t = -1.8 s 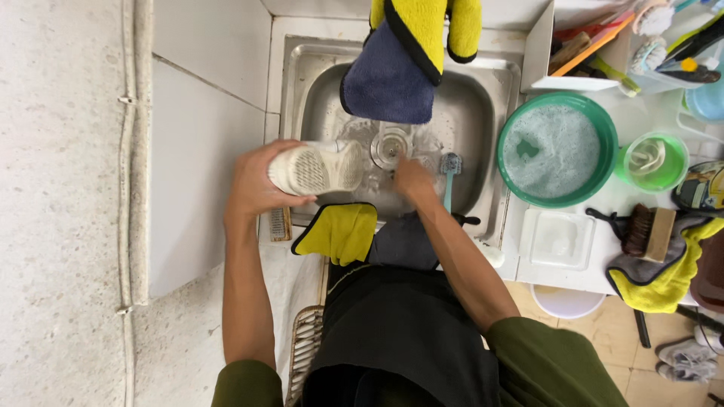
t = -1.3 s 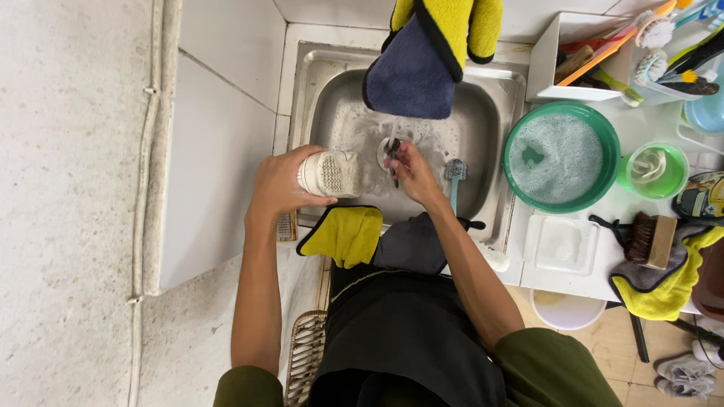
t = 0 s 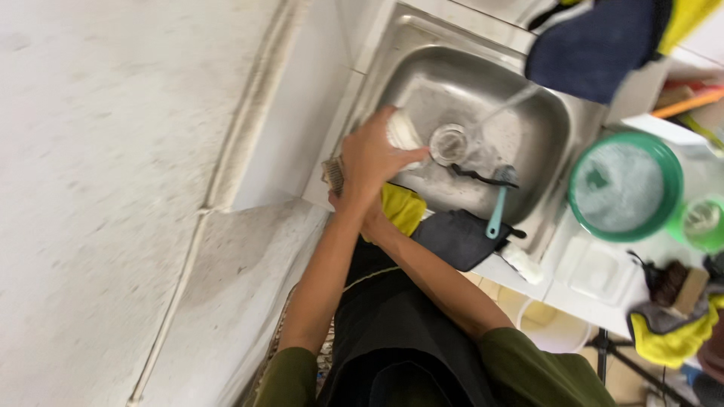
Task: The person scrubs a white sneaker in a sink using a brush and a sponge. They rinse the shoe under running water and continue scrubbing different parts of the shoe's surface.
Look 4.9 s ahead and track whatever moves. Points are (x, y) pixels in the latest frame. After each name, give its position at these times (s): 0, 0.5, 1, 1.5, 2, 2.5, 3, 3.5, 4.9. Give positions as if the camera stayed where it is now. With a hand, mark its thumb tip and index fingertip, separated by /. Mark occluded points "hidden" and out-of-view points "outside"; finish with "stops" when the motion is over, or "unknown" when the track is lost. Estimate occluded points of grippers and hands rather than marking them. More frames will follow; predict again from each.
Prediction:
white sneaker: (404, 136) (406, 142) (404, 139) (401, 139) (404, 134) (411, 135) (417, 133) (427, 147) (402, 128)
light blue long-handled brush: (500, 200) (507, 186) (468, 168) (467, 145) (465, 149) (459, 154) (442, 150) (488, 182) (627, 225)
small wooden scrub brush: (333, 175) hidden hidden hidden hidden hidden hidden hidden (441, 188)
left hand: (433, 156)/(398, 115) (433, 149)/(394, 110) (429, 150)/(392, 112) (424, 150)/(389, 110) (427, 149)/(393, 109) (436, 152)/(404, 111) (443, 157)/(409, 111) (449, 168)/(418, 121) (429, 146)/(401, 103)
right hand: (333, 185)/(358, 169) (500, 207)/(507, 209) (477, 185)/(467, 183) (446, 150)/(459, 134) (472, 110)/(467, 112) (490, 98)/(469, 113) (453, 163)/(458, 143) (497, 192)/(494, 179) (421, 202)/(430, 183)

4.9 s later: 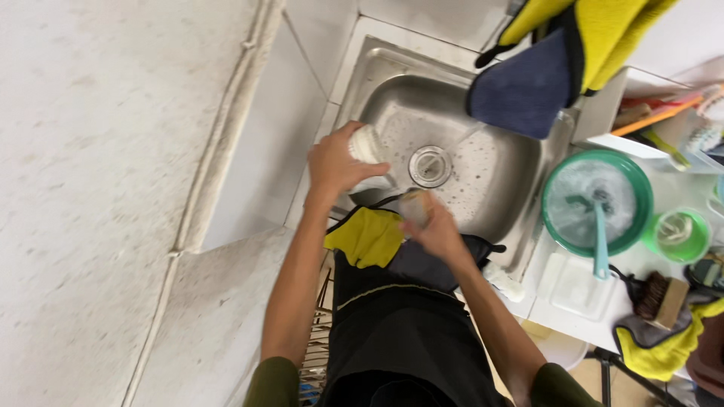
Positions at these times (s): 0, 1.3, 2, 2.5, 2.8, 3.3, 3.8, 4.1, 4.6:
white sneaker: (369, 154) (393, 157) (411, 168) (470, 195) (464, 195) (442, 182) (423, 186) stops
small wooden scrub brush: (414, 208) (454, 200) (523, 195) (576, 192) (558, 194) (481, 177) (461, 179) (467, 181) (446, 188)
left hand: (395, 170)/(367, 130) (415, 188)/(401, 138) (427, 200)/(419, 153) (469, 221)/(469, 172) (457, 217)/(454, 168) (442, 208)/(440, 163) (423, 211)/(415, 166) (428, 212)/(420, 167) (429, 218)/(427, 173)
right hand: (397, 221)/(404, 202) (454, 168)/(458, 159) (565, 27)/(587, 20) (558, 198)/(587, 179) (548, 207)/(571, 182) (486, 179)/(484, 173) (445, 174)/(446, 180) (450, 177)/(454, 173) (428, 178)/(438, 165)

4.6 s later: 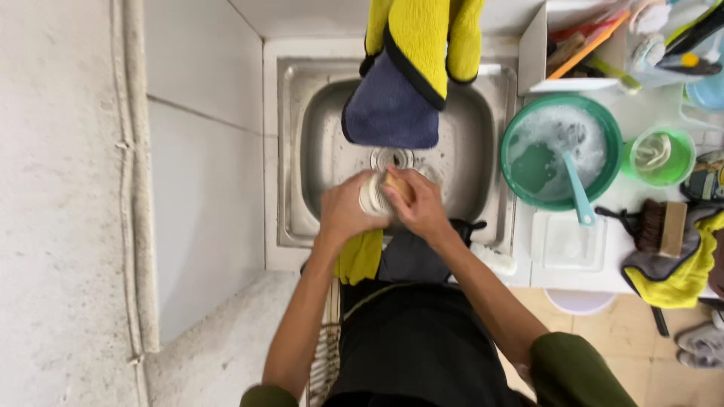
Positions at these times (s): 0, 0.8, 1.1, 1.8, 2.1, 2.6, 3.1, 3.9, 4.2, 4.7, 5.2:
white sneaker: (381, 193) (383, 189) (381, 197) (376, 202) (376, 193) (344, 210) (323, 253) (324, 254) (349, 235) (330, 261) (332, 257)
small wooden scrub brush: (397, 187) (398, 188) (402, 179) (384, 180) (408, 176) (368, 204) (344, 248) (326, 259) (304, 267) (369, 231) (356, 262)
left hand: (393, 219)/(379, 173) (384, 217)/(371, 173) (387, 224)/(372, 181) (383, 225)/(369, 182) (385, 226)/(367, 181) (365, 231)/(340, 188) (319, 288)/(294, 247) (326, 294)/(306, 242) (337, 292)/(318, 243) (334, 299)/(311, 248) (329, 295)/(309, 251)
right hand: (375, 183)/(382, 166) (383, 193)/(389, 182) (380, 181)/(389, 173) (372, 186)/(381, 175) (390, 184)/(401, 177) (352, 206)/(356, 188) (337, 256)/(337, 238) (322, 260)/(325, 244) (299, 284)/(300, 263) (350, 245)/(353, 233) (340, 269)/(342, 255)

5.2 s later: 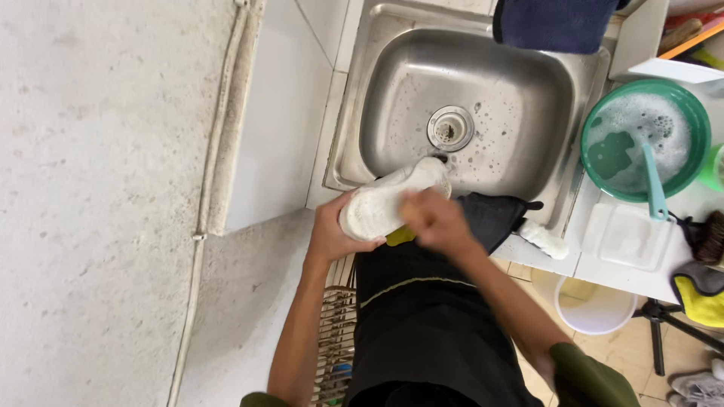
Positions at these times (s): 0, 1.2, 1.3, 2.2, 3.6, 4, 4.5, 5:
white sneaker: (390, 200) (386, 193) (388, 192) (423, 158) (401, 127) (405, 138) (406, 135) (407, 143)
small wooden scrub brush: (412, 211) (406, 185) (405, 191) (454, 151) (410, 122) (421, 144) (416, 144) (445, 142)
left hand: (381, 238)/(366, 191) (381, 238)/(365, 185) (381, 237)/(365, 184) (447, 223)/(445, 181) (411, 167)/(412, 104) (406, 172)/(401, 108) (407, 170)/(400, 106) (405, 177)/(401, 112)
right hand: (394, 215)/(399, 201) (400, 193)/(407, 180) (397, 197)/(405, 185) (446, 110)/(434, 132) (399, 124)/(411, 106) (404, 146)/(413, 134) (408, 146)/(416, 138) (424, 139)/(433, 139)

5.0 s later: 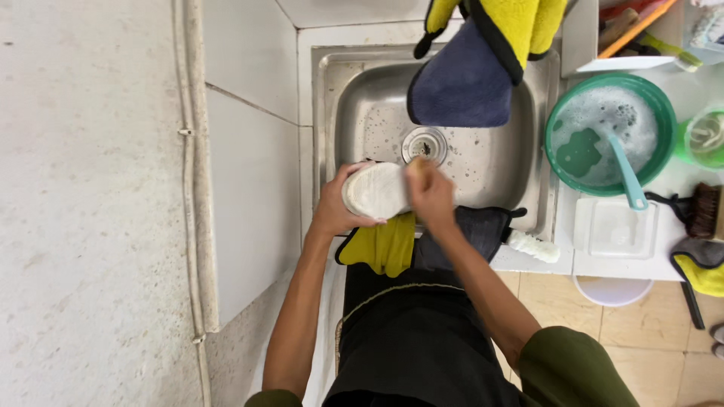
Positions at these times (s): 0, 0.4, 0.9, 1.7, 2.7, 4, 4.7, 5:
white sneaker: (379, 190) (385, 195) (399, 194) (400, 191) (399, 198) (383, 186) (402, 188) (408, 187)
small wooden scrub brush: (417, 175) (413, 167) (418, 164) (406, 216) (389, 197) (410, 170) (404, 163) (409, 161)
left hand: (385, 223)/(367, 162) (396, 229)/(379, 167) (408, 229)/(395, 168) (409, 224)/(394, 164) (408, 232)/(392, 177) (398, 227)/(370, 174) (422, 219)/(397, 171) (430, 216)/(404, 167)
right hand: (397, 177)/(406, 174) (396, 171)/(405, 161) (394, 181)/(402, 166) (397, 226)/(400, 198) (378, 214)/(387, 189) (398, 178)/(406, 170) (394, 176)/(401, 156) (395, 181)/(405, 161)

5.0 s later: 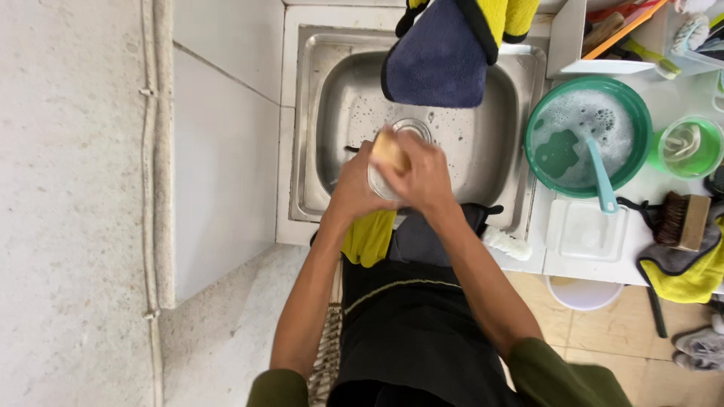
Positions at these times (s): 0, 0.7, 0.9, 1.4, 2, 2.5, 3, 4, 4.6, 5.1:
white sneaker: (387, 179) (381, 169) (371, 168) (367, 177) (369, 174) (365, 176) (362, 175) (376, 174) (374, 165) (365, 185)
small wooden scrub brush: (388, 151) (386, 192) (373, 168) (383, 157) (366, 172) (411, 160) (402, 159) (362, 208) (352, 202) (374, 147)
left hand: (407, 209)/(384, 159) (393, 201)/(366, 158) (388, 202)/(363, 159) (389, 208)/(362, 163) (372, 205)/(339, 162) (367, 205)/(332, 160) (370, 213)/(339, 167) (373, 200)/(350, 158) (366, 192)/(342, 155) (376, 209)/(358, 157)
right hand: (373, 171)/(384, 151) (368, 192)/(377, 172) (363, 178)/(373, 153) (362, 170)/(373, 155) (360, 181)/(369, 171) (397, 156)/(408, 157) (383, 163)/(392, 161) (355, 206)/(358, 186) (354, 196)/(368, 187) (359, 154)/(374, 140)

